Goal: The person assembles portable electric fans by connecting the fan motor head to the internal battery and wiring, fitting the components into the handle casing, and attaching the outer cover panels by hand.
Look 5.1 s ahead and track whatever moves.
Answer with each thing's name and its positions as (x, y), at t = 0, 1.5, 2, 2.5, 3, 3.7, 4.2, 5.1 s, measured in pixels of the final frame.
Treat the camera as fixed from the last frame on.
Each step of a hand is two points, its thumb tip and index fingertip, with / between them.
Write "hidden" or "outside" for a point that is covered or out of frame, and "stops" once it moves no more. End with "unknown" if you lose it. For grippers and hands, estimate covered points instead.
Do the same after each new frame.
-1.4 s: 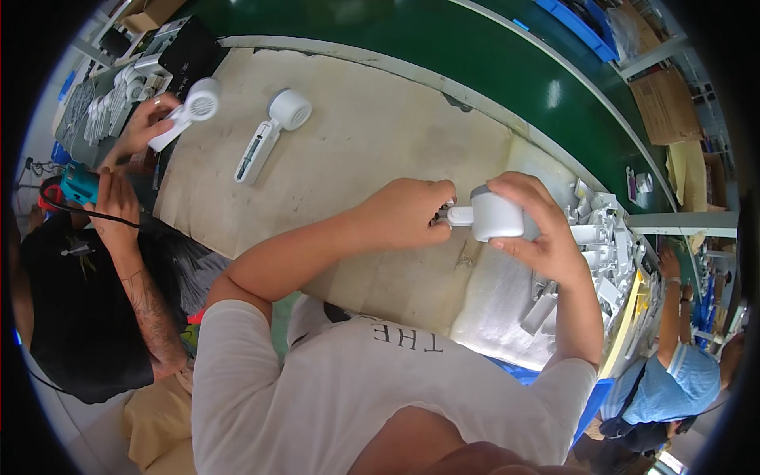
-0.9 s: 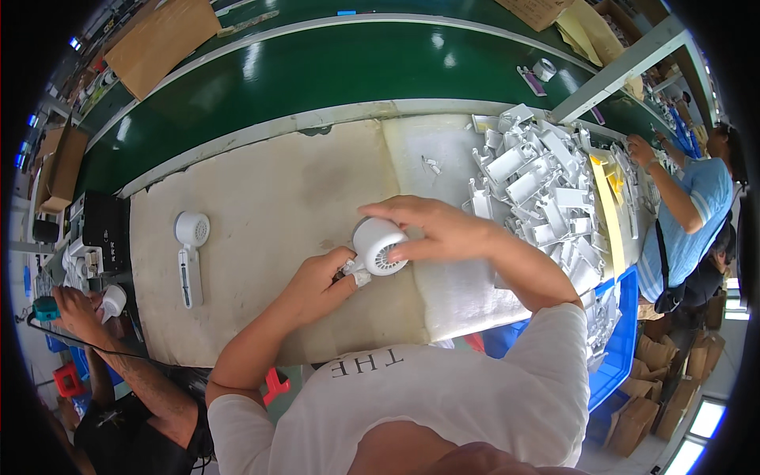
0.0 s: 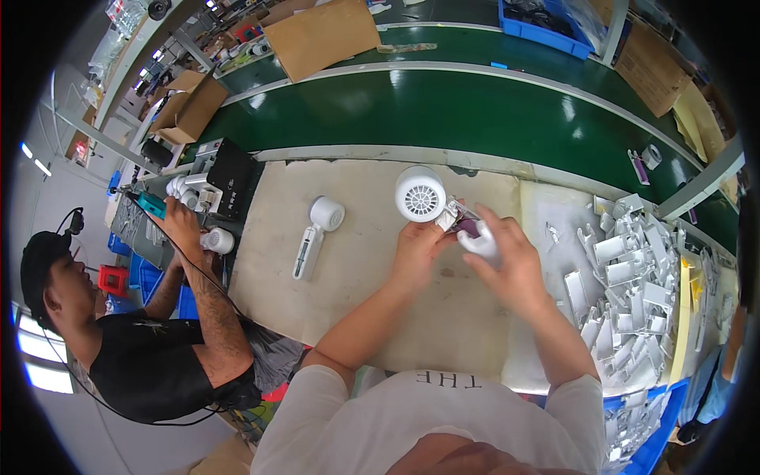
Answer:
white handheld fan: (439, 208) (408, 215) (325, 235) (254, 217) (262, 222) stops
white handheld fan: (317, 232) (317, 232) (316, 209) (248, 199) (248, 212) stops
white handheld fan: (645, 162) (645, 162) (645, 162) (620, 146) (578, 135) (395, 255) (405, 267) (463, 270)
white handle cover panel: (480, 242) (447, 242) hidden hidden hidden hidden hidden hidden
left hand: (443, 218)/(450, 201) (412, 221)/(417, 196) (320, 257)/(315, 243) (253, 231)/(238, 209) (437, 197)/(453, 204) (408, 217)/(431, 216) (426, 224)/(442, 228) (450, 280)/(451, 268)
right hand: (476, 257)/(482, 205) (456, 246)/(470, 252) (475, 248)/(472, 238) (612, 157)/(619, 163) (572, 144)/(571, 145) (448, 287)/(452, 246) (474, 292)/(476, 256) (519, 264)/(498, 243)

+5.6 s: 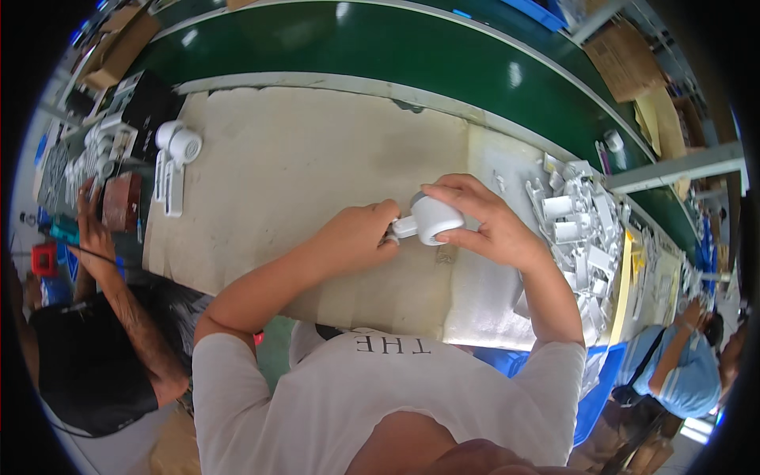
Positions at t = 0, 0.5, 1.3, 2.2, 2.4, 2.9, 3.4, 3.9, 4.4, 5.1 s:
white handheld fan: (416, 223) (415, 230) (389, 159) (367, 153) (360, 156) (352, 162) (242, 145) (208, 159) stops
white handheld fan: (609, 147) (609, 147) (609, 147) (609, 147) (609, 147) (609, 147) (587, 124) (573, 126) (415, 151) (413, 199)
white handle cover panel: hidden hidden (470, 214) (397, 167) (391, 171) (392, 209) hidden hidden hidden hidden
left hand: (391, 241)/(386, 225) (391, 240)/(395, 237) (388, 163)/(403, 156) (372, 162)/(379, 140) (364, 158)/(364, 138) (352, 179)/(360, 142) (234, 161)/(223, 139) (357, 180)/(351, 144) (403, 135)/(435, 136) (390, 184)/(405, 188)
right hand: (445, 236)/(432, 189) (488, 238)/(487, 198) (484, 231)/(487, 202) (401, 187)/(404, 141) (397, 186)/(399, 142) (409, 229)/(440, 216) (557, 126)/(560, 123) (554, 127)/(559, 129) (422, 182)/(412, 153) (458, 212)/(467, 172)

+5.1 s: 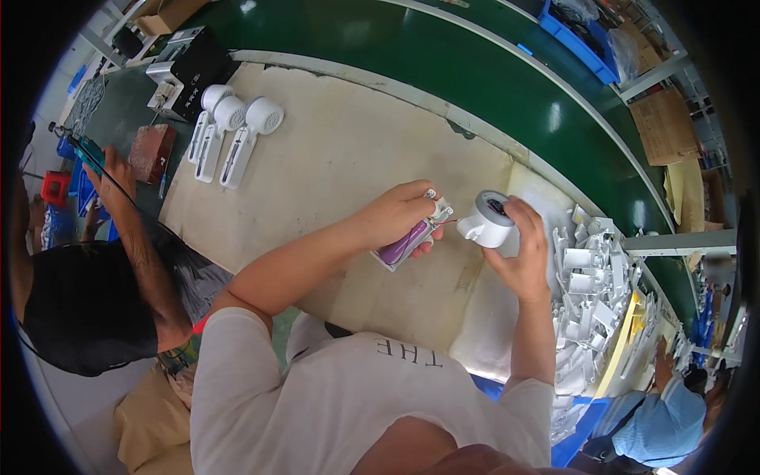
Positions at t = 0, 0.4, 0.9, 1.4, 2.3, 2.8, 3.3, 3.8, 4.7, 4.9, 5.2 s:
white handheld fan: (451, 222) (472, 234) (466, 248) (473, 264) (453, 198) (471, 254) (469, 272) (475, 271) (442, 204) (445, 192) (440, 166)
white handle cover panel: hidden hidden hidden hidden (472, 256) (472, 254) (472, 253) (472, 253) (463, 250) (476, 238) (457, 210)
left hand: (432, 203)/(445, 209) (439, 240)/(443, 229) (435, 256)/(439, 239) (426, 270)/(425, 255) (445, 199)/(458, 199) (437, 256)/(452, 238) (449, 251)/(449, 257) (443, 270)/(444, 261) (443, 210)/(454, 212) (442, 196)/(454, 195) (440, 175)/(450, 155)
right hand: (486, 242)/(506, 207) (500, 245)/(506, 225) (478, 277)/(483, 231) (461, 281)/(469, 235) (496, 265)/(503, 251) (483, 281)/(502, 225) (514, 273)/(514, 278) (513, 273)/(509, 279) (465, 263)/(478, 224) (472, 258)/(485, 219) (463, 234)/(481, 189)

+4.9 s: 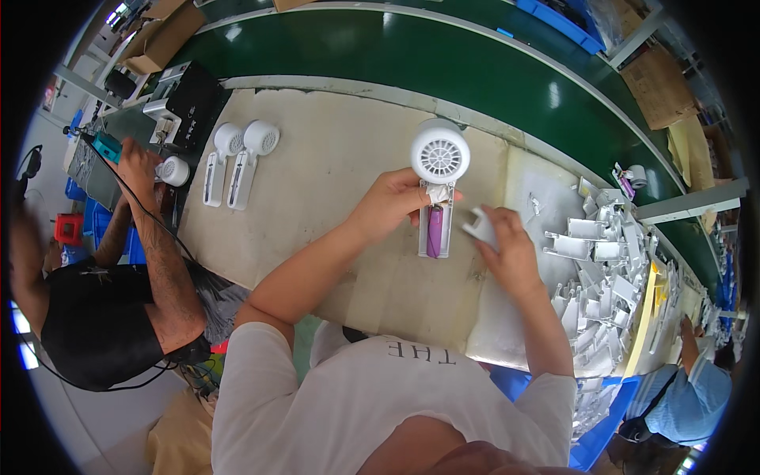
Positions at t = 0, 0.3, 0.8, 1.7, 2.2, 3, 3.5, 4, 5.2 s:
white handheld fan: (438, 185) (429, 161) (410, 174) (294, 142) (277, 153) stops
white handheld fan: (629, 179) (629, 179) (629, 179) (622, 163) (606, 145) (438, 213) (445, 228) (479, 227) (510, 200)
white handle cover panel: (482, 228) (456, 202) (442, 199) hidden hidden hidden hidden hidden hidden
left hand: (437, 189)/(450, 187) (432, 169)/(440, 149) (420, 182)/(411, 155) (287, 165)/(281, 147) (388, 176)/(391, 155) (437, 175)/(459, 184) (438, 173)/(463, 183) (450, 231)/(453, 221) (424, 206)/(435, 204)
right hand: (480, 248)/(487, 208) (464, 224)/(472, 177) (443, 206)/(463, 163) (603, 173)/(604, 172) (588, 157)/(598, 157) (466, 223)/(498, 164) (464, 259)/(489, 191) (537, 220)/(529, 204) (545, 253)/(539, 224)

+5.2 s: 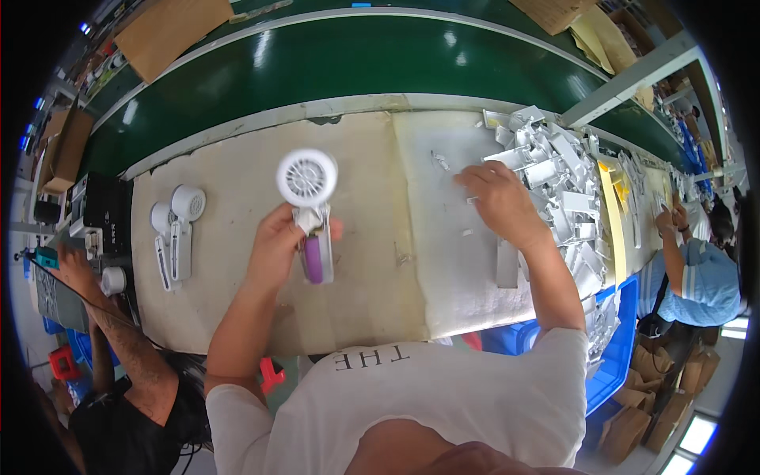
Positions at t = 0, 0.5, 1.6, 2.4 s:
white handheld fan: (310, 211) (313, 171) (313, 181) (279, 184)
white handle cover panel: hidden (481, 185) hidden (314, 209)
left hand: (319, 218)/(333, 209) (310, 177)/(327, 157) (328, 194)/(322, 168) (285, 189)/(286, 168)
right hand: (475, 206)/(456, 179) (461, 173)/(464, 137) (328, 208)/(328, 129) (328, 227)/(341, 213)

